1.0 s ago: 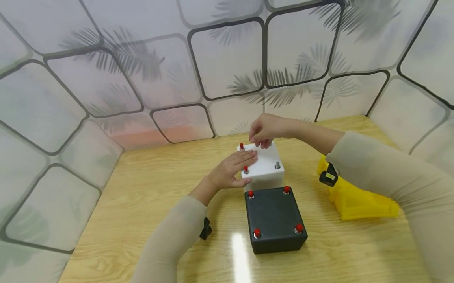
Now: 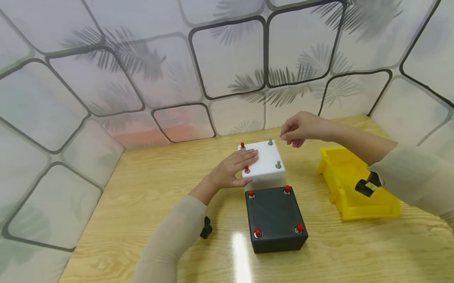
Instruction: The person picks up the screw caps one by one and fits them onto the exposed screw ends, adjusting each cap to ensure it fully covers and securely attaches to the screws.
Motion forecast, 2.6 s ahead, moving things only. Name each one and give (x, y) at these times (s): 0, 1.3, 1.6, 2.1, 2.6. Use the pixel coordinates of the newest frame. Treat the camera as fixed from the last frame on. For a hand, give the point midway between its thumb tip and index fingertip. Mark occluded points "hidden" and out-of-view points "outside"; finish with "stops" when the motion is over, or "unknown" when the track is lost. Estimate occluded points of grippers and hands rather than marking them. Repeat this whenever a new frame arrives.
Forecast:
right hand: (281, 139) (312, 149) (324, 148) (335, 154) (334, 161)

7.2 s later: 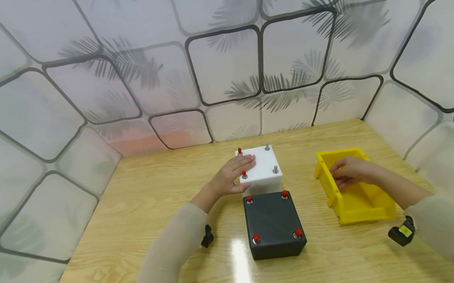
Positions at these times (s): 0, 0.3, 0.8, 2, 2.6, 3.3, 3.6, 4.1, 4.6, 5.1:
small red screw cap: hidden hidden (339, 172) (325, 159) (307, 150) (293, 144) (287, 143) (277, 141) (268, 140) (266, 143)
right hand: (329, 176) (329, 172) (333, 167) (321, 155) (305, 149) (291, 143) (285, 141) (275, 139) (266, 138) (264, 140)

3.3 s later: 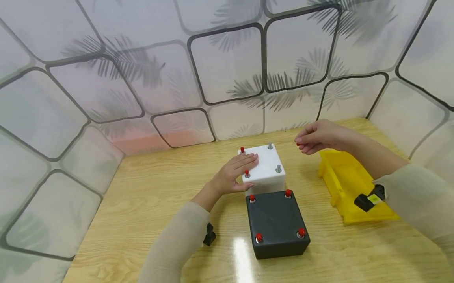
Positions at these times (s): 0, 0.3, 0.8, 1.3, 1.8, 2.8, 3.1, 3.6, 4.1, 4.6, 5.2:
small red screw cap: (298, 144) (292, 143) (282, 141) (272, 140) (270, 143) stops
right hand: (296, 143) (290, 141) (280, 139) (270, 138) (268, 140) (269, 144) (269, 144) (272, 142) (279, 140) (289, 140) (303, 144)

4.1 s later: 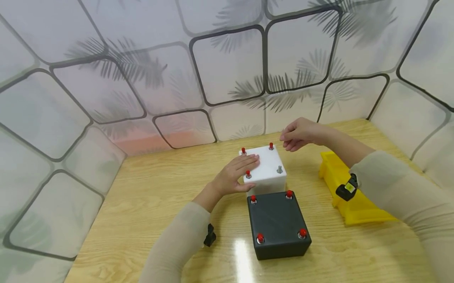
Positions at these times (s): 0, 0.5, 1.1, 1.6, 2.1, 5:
right hand: (280, 140) (290, 141) (304, 144) (317, 150) (330, 157) unknown

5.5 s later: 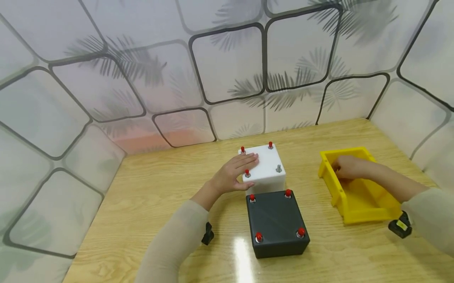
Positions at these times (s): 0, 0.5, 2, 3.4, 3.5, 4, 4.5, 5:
small red screw cap: hidden hidden (343, 168) (343, 161) (342, 161) (334, 163) (322, 161) (310, 160)
right hand: (333, 176) (333, 176) (340, 167) (344, 161) (343, 160) (334, 162) (321, 159) (308, 158)

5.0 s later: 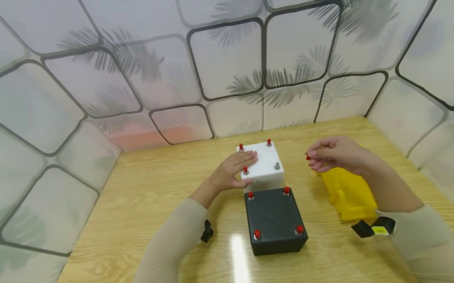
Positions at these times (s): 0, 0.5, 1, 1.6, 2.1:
small red screw cap: (309, 158) (295, 158) (281, 159) (275, 162) hidden
right hand: (307, 156) (294, 157) (283, 157) (275, 160) unknown

